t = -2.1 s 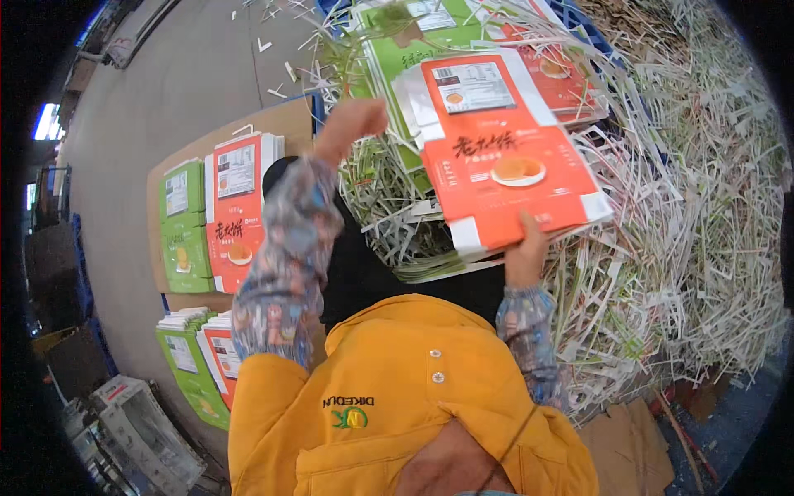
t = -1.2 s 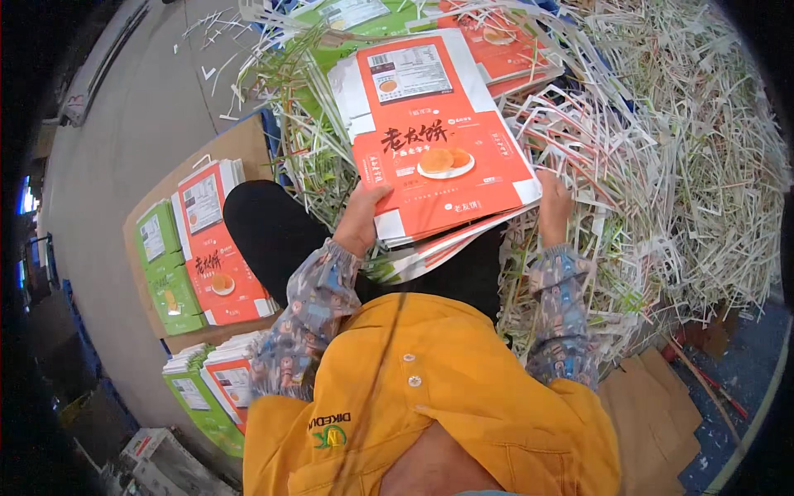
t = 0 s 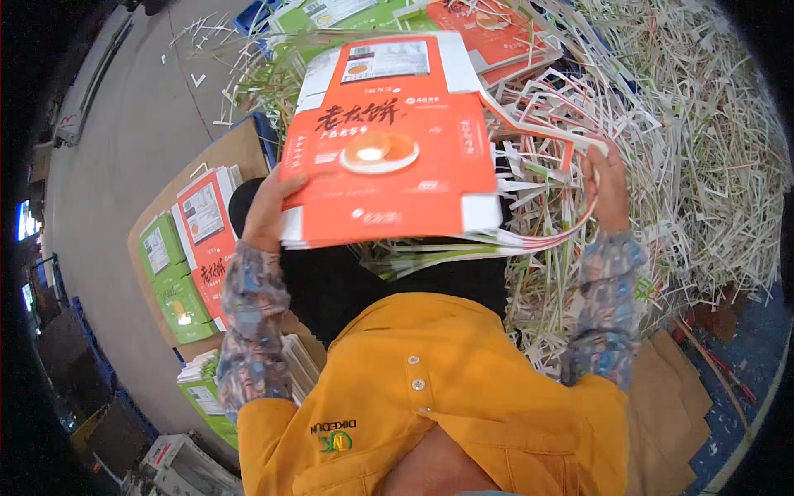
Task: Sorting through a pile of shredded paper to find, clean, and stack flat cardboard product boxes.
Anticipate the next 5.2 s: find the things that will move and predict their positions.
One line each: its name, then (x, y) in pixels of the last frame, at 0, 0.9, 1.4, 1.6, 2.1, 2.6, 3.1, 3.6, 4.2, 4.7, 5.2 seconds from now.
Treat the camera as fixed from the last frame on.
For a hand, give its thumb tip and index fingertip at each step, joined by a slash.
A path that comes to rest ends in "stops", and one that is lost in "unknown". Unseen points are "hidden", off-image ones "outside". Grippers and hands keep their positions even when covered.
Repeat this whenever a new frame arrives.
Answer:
stack of orange flat box blanks: (382, 134) (324, 171) (325, 172) (327, 172) (332, 169) (327, 172) (303, 190) (278, 210) (309, 129) (410, 62) (389, 59)
long white and orange trim strips: (571, 229) (486, 170) stops
short white trim strips: hidden (411, 177) (420, 187) (428, 184) (426, 189) (501, 81) (589, 34) hidden hidden hidden hidden
left hand: (307, 174)/(311, 154) (246, 222)/(240, 197) (250, 228)/(244, 203) (249, 228)/(245, 202) (250, 230)/(246, 201) (244, 229)/(242, 201) (210, 230)/(216, 195) (199, 249)/(203, 216) (170, 204)/(167, 157) (300, 81)/(296, 72) (289, 115)/(256, 91)
right hand: (594, 147)/(586, 139) (424, 119)/(437, 127) (403, 152)/(393, 154) (407, 152)/(397, 153) (411, 177)/(395, 169) (545, 57)/(532, 59) (617, 24)/(618, 16) (513, 10)/(519, 2) (440, 13)/(428, 14) (510, 33)/(507, 25) (502, 29)/(502, 20)

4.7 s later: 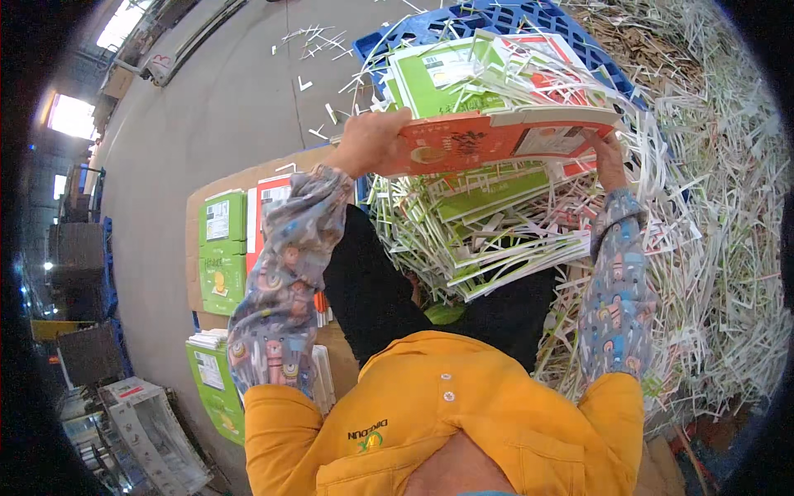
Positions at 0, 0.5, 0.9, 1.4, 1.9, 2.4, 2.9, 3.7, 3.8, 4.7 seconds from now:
stack of orange flat box blanks: (496, 140) (477, 131) (480, 138) (351, 36) (251, 238) (277, 257) (281, 246) stops
tangled clump of paper shreds: (552, 81) (552, 81) (552, 81) (552, 81) (552, 81) (552, 81) (552, 81) (532, 87) (521, 96) (670, 269)
left hand: (398, 137)/(396, 127) (380, 161)/(354, 128) (356, 146)/(373, 139) (292, 170)/(273, 162) (260, 305)/(252, 310) (290, 306)/(283, 310) (297, 310)/(283, 323) (314, 302)/(299, 299) (308, 303)/(294, 299) (346, 183)/(344, 172)
right hand: (589, 132)/(588, 121) (583, 126)/(584, 115) (577, 148)/(580, 132) (491, 27)/(492, 4) (226, 161)/(234, 140) (303, 146)/(308, 142) (497, 165)/(505, 159) (526, 120)/(554, 94) (507, 141)/(527, 117) (707, 392)/(720, 383)

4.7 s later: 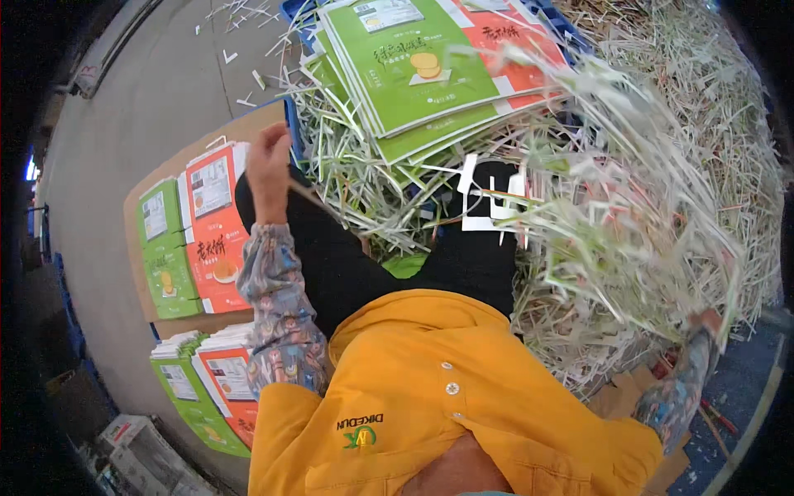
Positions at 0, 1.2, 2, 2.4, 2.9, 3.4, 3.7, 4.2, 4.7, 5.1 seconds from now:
bundle of green and orange printed sheets: (453, 52) (449, 44) (451, 45) (448, 43) (453, 44) (453, 42) (452, 38) stops
tangled clump of paper shreds: (620, 198) (580, 244) (556, 170) stops
left hand: (286, 137)/(282, 126) (374, 139)/(372, 132) (387, 134)/(382, 131) (380, 130)/(380, 127) (378, 128)/(378, 122) (376, 115)/(379, 113) (379, 113)/(381, 111) (384, 134)/(385, 132) (391, 124)/(394, 119) (387, 139)/(390, 135)
right hand: (684, 306)/(694, 297) (558, 183)/(562, 182) (445, 129)/(443, 132) (432, 113)/(427, 122) (439, 115)/(434, 118) (438, 106)/(429, 111) (441, 105)/(431, 113) (430, 97)/(425, 98) (432, 112)/(427, 116) (438, 95)/(424, 98)

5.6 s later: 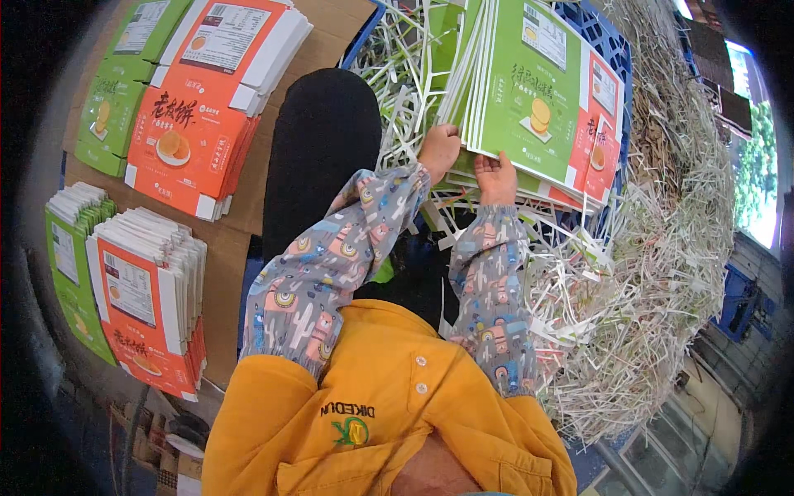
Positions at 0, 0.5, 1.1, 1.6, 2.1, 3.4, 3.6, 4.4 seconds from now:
bundle of green and orange printed sheets: (558, 99) (559, 98) (536, 144) (538, 150) (531, 144) (505, 118) (512, 117) (528, 138)
left hand: (458, 141)/(462, 136) (470, 125)/(472, 128) (425, 50)/(415, 40) (454, 38)/(450, 28) (445, 158)/(433, 148) (385, 139)/(384, 127) (391, 141)/(391, 126) (412, 86)/(409, 59)
right hand: (504, 152)/(497, 147) (506, 155)/(497, 153) (486, 237)/(482, 224) (488, 236)/(484, 229) (470, 211)/(473, 201) (557, 213)/(564, 209) (558, 212)/(576, 217) (497, 221)/(499, 211)

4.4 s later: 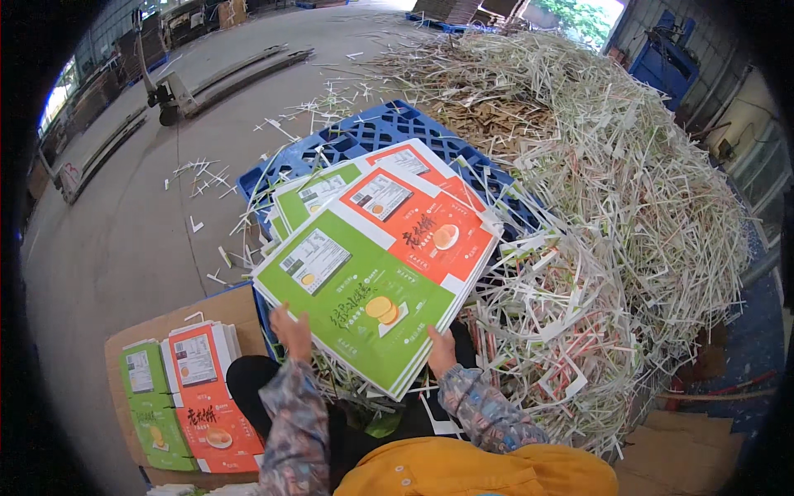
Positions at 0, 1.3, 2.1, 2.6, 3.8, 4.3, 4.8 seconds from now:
bundle of green and orange printed sheets: (385, 267) (371, 269) (377, 264) (384, 276) (405, 275) (400, 280) (407, 279)
left hand: (302, 317)/(284, 306) (348, 351)/(348, 346) (333, 335)/(335, 325) (365, 346)/(365, 337) (354, 395)/(348, 375) (346, 329)/(343, 326) (296, 356)/(295, 353)
right hand: (431, 328)/(428, 320) (416, 324)/(408, 321) (481, 332)/(488, 331) (422, 333)/(408, 336) (457, 312)/(451, 306) (447, 318)/(441, 313) (467, 312)/(459, 310)

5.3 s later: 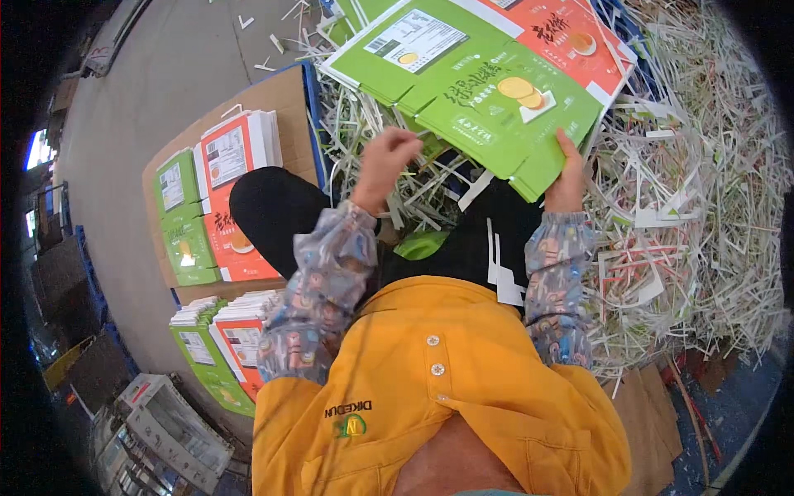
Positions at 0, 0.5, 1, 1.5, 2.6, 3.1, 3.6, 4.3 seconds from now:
bundle of green and orange printed sheets: (506, 68) (499, 77) (495, 81) stops
left hand: (411, 142)/(405, 136) (449, 166)/(456, 163) (456, 161)/(457, 156) (484, 179)/(469, 144) (468, 182)/(464, 157) (468, 188)/(472, 169) (473, 181)/(471, 170) (473, 188)/(479, 175)
right hand: (563, 130)/(552, 122) (542, 142)/(534, 137) (541, 143)/(532, 138) (541, 142)/(531, 137) (531, 142)/(523, 136) stops

